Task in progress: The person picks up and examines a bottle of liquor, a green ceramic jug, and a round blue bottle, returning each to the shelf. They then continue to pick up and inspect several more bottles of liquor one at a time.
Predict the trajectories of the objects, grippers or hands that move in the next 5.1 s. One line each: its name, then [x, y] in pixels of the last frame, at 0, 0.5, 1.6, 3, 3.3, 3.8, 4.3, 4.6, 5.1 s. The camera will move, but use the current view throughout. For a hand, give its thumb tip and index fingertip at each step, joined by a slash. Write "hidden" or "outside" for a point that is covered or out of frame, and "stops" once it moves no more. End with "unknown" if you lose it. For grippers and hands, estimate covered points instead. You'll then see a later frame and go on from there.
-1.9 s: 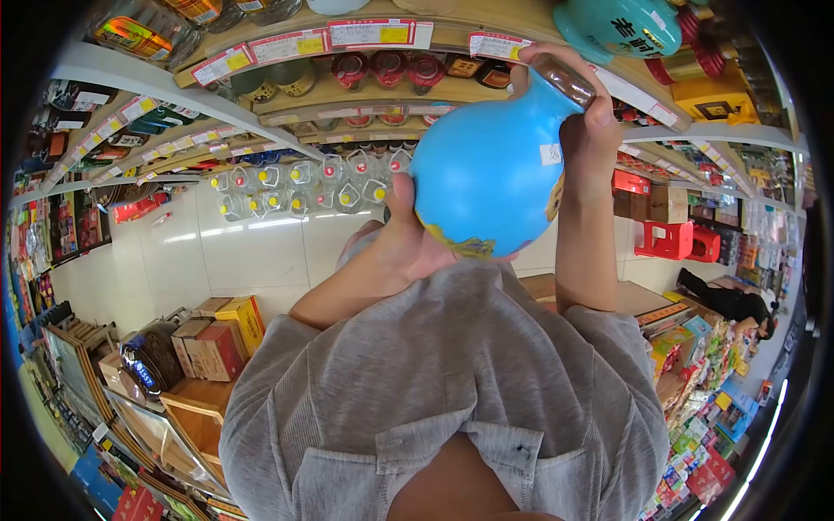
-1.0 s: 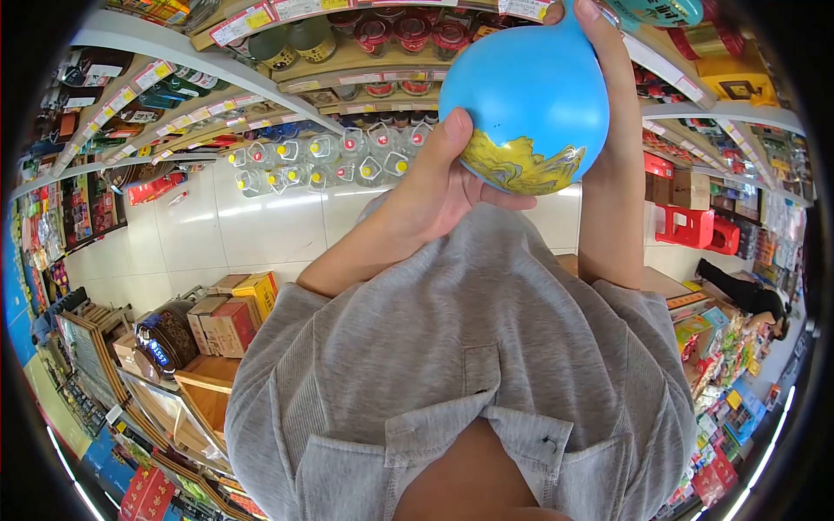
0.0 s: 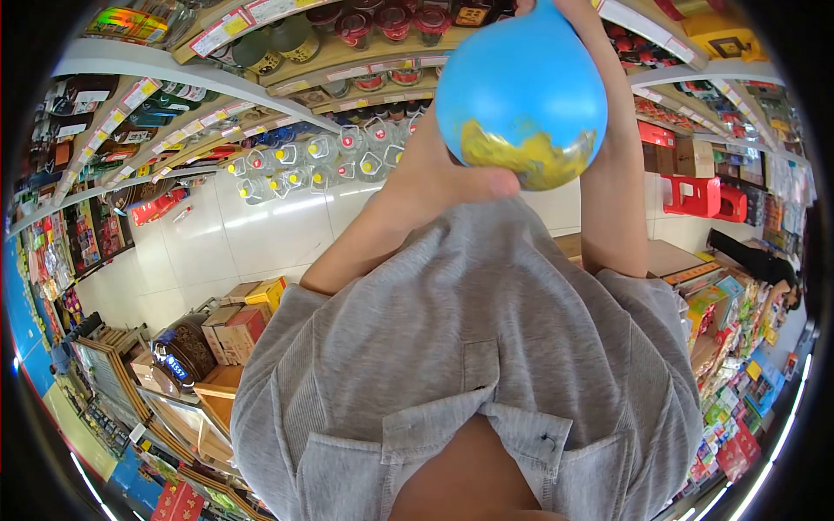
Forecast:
round blue ceramic liquor bottle with gold label: [523, 99] [522, 89] [530, 95] [498, 91] [493, 87] [494, 91] [499, 108] [517, 102] outside
left hand: [518, 190]/[507, 91] [539, 164]/[481, 43] [560, 181]/[470, 34] [542, 180]/[411, 38] [537, 166]/[399, 34] [539, 171]/[400, 44] [540, 198]/[399, 59] [551, 189]/[446, 44] outside
right hand: outside/[540, 5] [560, 11]/[503, 18] [589, 17]/[518, 3] [569, 43]/outside [545, 75]/outside [552, 78]/outside [593, 68]/outside [567, 35]/[599, 22] unknown

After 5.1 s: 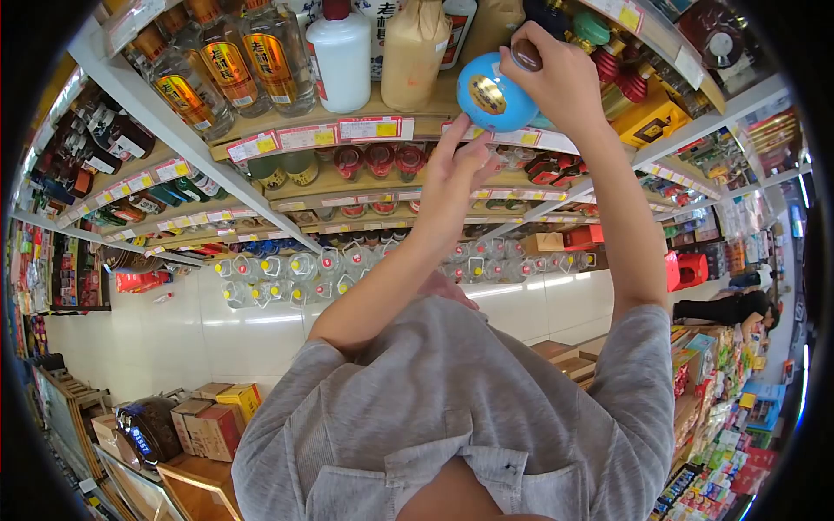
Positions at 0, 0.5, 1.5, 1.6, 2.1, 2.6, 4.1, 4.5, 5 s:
round blue ceramic liquor bottle with gold label: [498, 90] [476, 72] stops
left hand: [482, 147]/[470, 118] [473, 119]/[460, 106] [476, 113]/[463, 105] [479, 113]/[466, 105] [446, 183]/[466, 166] [412, 325]/[421, 322] [267, 399]/[266, 389] [221, 396]/[223, 389] [157, 352]/[154, 342]
right hand: [498, 56]/[518, 47] [470, 39]/[483, 21] [473, 43]/[472, 29] [475, 48]/[472, 28] [485, 214]/[470, 219] [414, 341]/[404, 333] [262, 409]/[256, 396] [215, 402]/[212, 395] [151, 345]/[150, 338]

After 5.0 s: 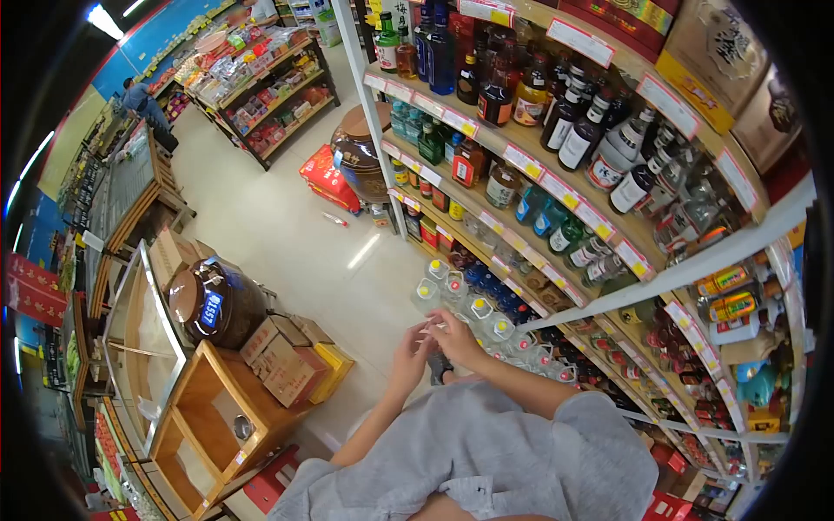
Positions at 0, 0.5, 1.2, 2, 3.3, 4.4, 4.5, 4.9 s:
left hand: [431, 339]/[428, 324] [434, 302]/[428, 283] [400, 247]/[405, 231] [359, 242]/[366, 236] [384, 247]/[391, 236] [381, 256]/[389, 245] stops
right hand: [431, 328]/[427, 316] [425, 279]/[419, 279] [402, 235]/[404, 232] [363, 240]/[372, 234] [392, 240]/[391, 238] [390, 247]/[390, 246] stops

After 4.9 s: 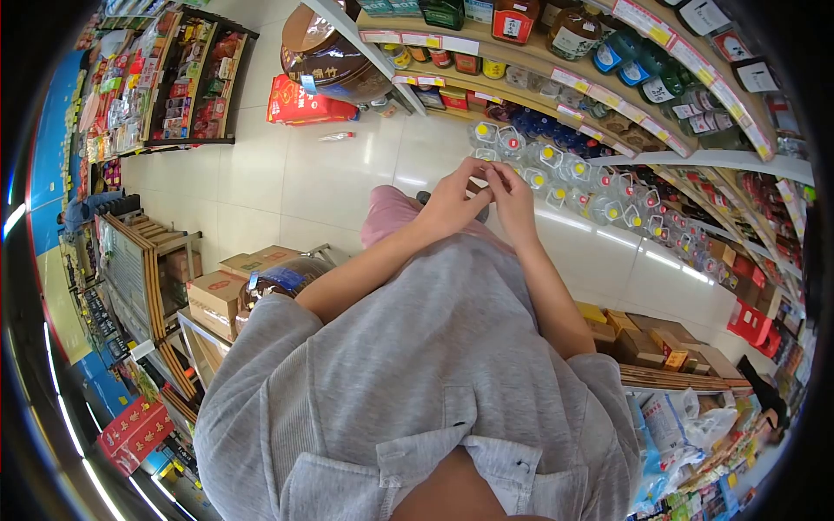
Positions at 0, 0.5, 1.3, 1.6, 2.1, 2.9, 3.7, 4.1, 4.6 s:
left hand: [491, 192]/[487, 168] [489, 201]/[485, 177] [469, 195]/[466, 172] [469, 198]/[467, 174] [470, 198]/[469, 174] [470, 200]/[469, 181] [465, 188]/[464, 172] [458, 187]/[458, 172] [446, 190]/[446, 176]
right hand: [489, 170]/[483, 166] [486, 178]/[481, 174] [468, 174]/[464, 171] [468, 178]/[464, 174] [506, 113]/[517, 92] [537, 6]/outside outside outside outside

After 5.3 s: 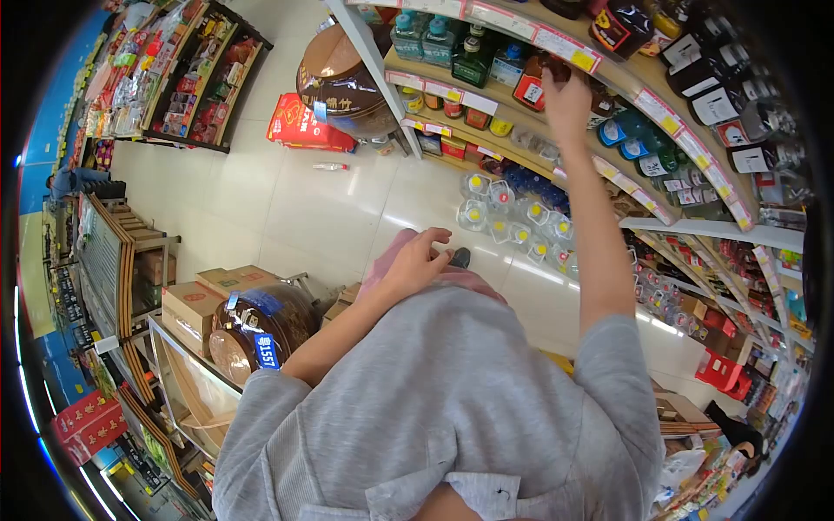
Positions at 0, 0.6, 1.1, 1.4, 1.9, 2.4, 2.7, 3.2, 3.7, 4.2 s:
left hand: [450, 254]/[446, 236] [466, 245]/[465, 227] [422, 198]/[423, 184] [407, 184]/[409, 168] [419, 136]/[423, 114] [472, 28]/[474, 7] [547, 6]/outside [568, 28]/[569, 17] [568, 31]/[568, 19] [572, 36]/[571, 23]
right hand: [544, 72]/[558, 63] [475, 100]/[488, 68] [463, 78]/[457, 52] [451, 26]/outside outside outside [615, 31]/[661, 44] [611, 35]/[657, 42] [675, 75]/[682, 76] [699, 94]/[694, 95]

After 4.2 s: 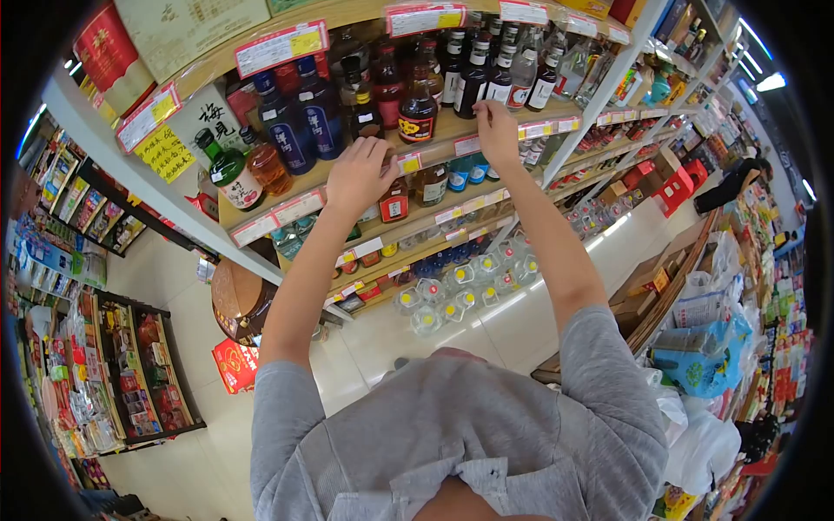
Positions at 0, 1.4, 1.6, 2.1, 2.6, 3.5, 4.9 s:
left hand: [394, 160]/[387, 152] [556, 257]/[556, 251] [562, 247]/[562, 239] [587, 222]/[581, 204] [588, 250]/[587, 257] [651, 214]/[648, 225] [633, 103]/[631, 99]
right hand: [481, 107]/[479, 110] [544, 103]/[546, 104] [544, 103]/[545, 103] [561, 205]/[544, 206] [642, 238]/[623, 232] [662, 221]/[651, 215] [667, 202]/[658, 207]

